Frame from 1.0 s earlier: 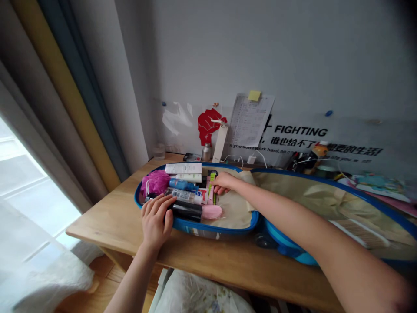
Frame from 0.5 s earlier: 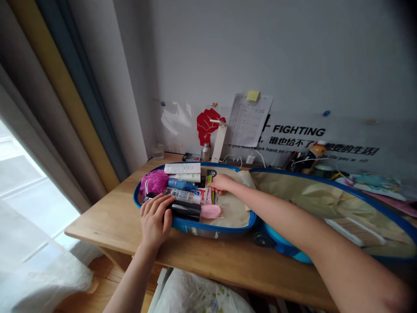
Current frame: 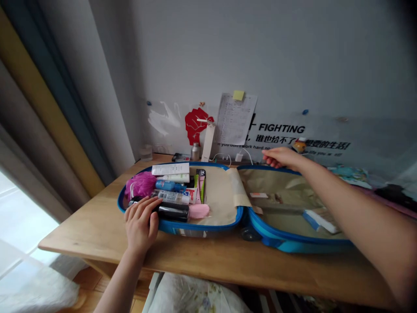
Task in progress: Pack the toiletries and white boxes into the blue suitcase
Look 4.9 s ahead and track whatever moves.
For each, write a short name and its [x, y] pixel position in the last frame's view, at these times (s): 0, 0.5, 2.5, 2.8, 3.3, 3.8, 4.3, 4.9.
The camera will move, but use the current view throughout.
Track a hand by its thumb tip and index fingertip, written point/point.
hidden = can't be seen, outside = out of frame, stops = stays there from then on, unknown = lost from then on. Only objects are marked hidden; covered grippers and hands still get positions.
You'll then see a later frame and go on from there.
small pink and white packet: [259, 195] [258, 195] [206, 193] stops
small clear-wrapped toiletry item: [277, 198] [277, 198] [277, 198] [264, 198] [264, 198] [238, 185] [206, 169] [204, 173]
right hand: [254, 152]/[261, 162] [266, 199]/[261, 198] [262, 191]/[268, 194] [260, 196]/[267, 199] [258, 200]/[261, 200] unknown

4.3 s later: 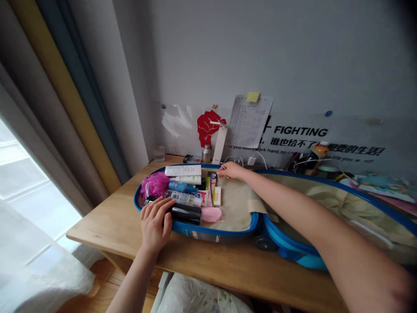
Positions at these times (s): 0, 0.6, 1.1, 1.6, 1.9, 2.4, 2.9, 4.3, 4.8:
right hand: [214, 171]/[217, 173] [214, 175]/[217, 176] [216, 165]/[218, 165] [215, 171]/[217, 172] [215, 176]/[218, 177] [215, 175]/[217, 175] [217, 165]/[218, 166] [211, 175]/[213, 176] [256, 146]/[253, 148]

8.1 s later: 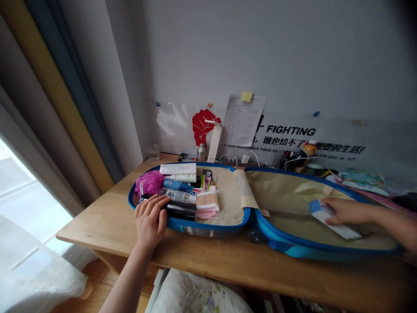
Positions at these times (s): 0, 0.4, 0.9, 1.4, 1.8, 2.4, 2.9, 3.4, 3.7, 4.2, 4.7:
blue suitcase: [260, 209] [260, 209] [260, 209] [260, 209] [260, 209] [255, 208] [228, 210] [201, 209] [199, 208] stops
white box with blue curve: [296, 206] [232, 167] [203, 180] [202, 180] [202, 180] [202, 180] [202, 180] [202, 180] [202, 180] [152, 172] [187, 187]
left hand: [163, 208]/[170, 198] [163, 208]/[170, 198] [163, 207]/[170, 198] [164, 207]/[170, 197] [194, 219]/[200, 209] [210, 225]/[208, 221] [162, 224]/[165, 221] [128, 215]/[128, 216] [125, 195]/[127, 199] [157, 175]/[144, 172] unknown

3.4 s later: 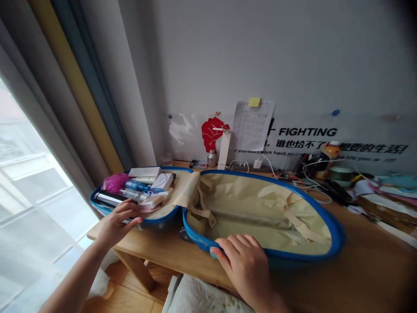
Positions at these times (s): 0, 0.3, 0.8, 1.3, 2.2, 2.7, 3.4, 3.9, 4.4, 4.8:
white box with blue curve: [163, 182] [163, 182] [162, 178] [191, 191] [273, 229] [278, 231] [281, 231] [274, 231] stops
left hand: [141, 217]/[141, 218] [138, 198]/[140, 202] [168, 181]/[157, 178] unknown
right hand: [213, 245]/[217, 249] [280, 239]/[268, 223] [323, 253]/[299, 226] [324, 252]/[302, 228] [326, 251]/[303, 230] [326, 251]/[302, 230] [327, 252]/[302, 231] stops

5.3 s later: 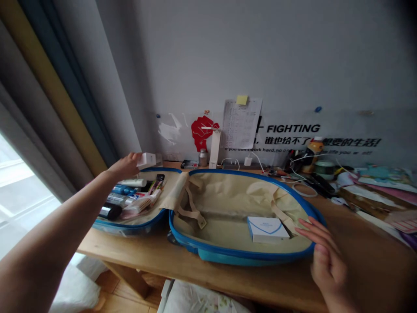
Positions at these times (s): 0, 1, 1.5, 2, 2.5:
long white box: [140, 161] [229, 216] [227, 221] stops
left hand: [136, 166]/[140, 155] [228, 226]/[240, 207] [228, 227]/[236, 214] [156, 175]/[161, 169] [141, 186]/[144, 179]

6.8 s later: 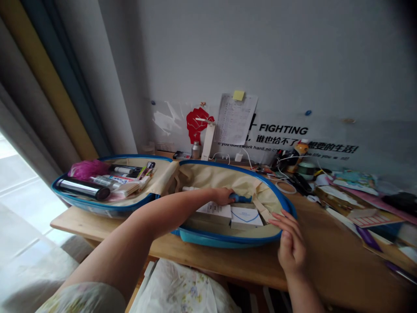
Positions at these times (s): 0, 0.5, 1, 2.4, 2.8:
glossy black bottle: [83, 188] [83, 188] [83, 188] [76, 179] [184, 193]
left hand: [234, 201]/[233, 194] [233, 200]/[234, 194] [233, 198]/[236, 192] [105, 177]/[108, 166] [185, 204]/[194, 180]

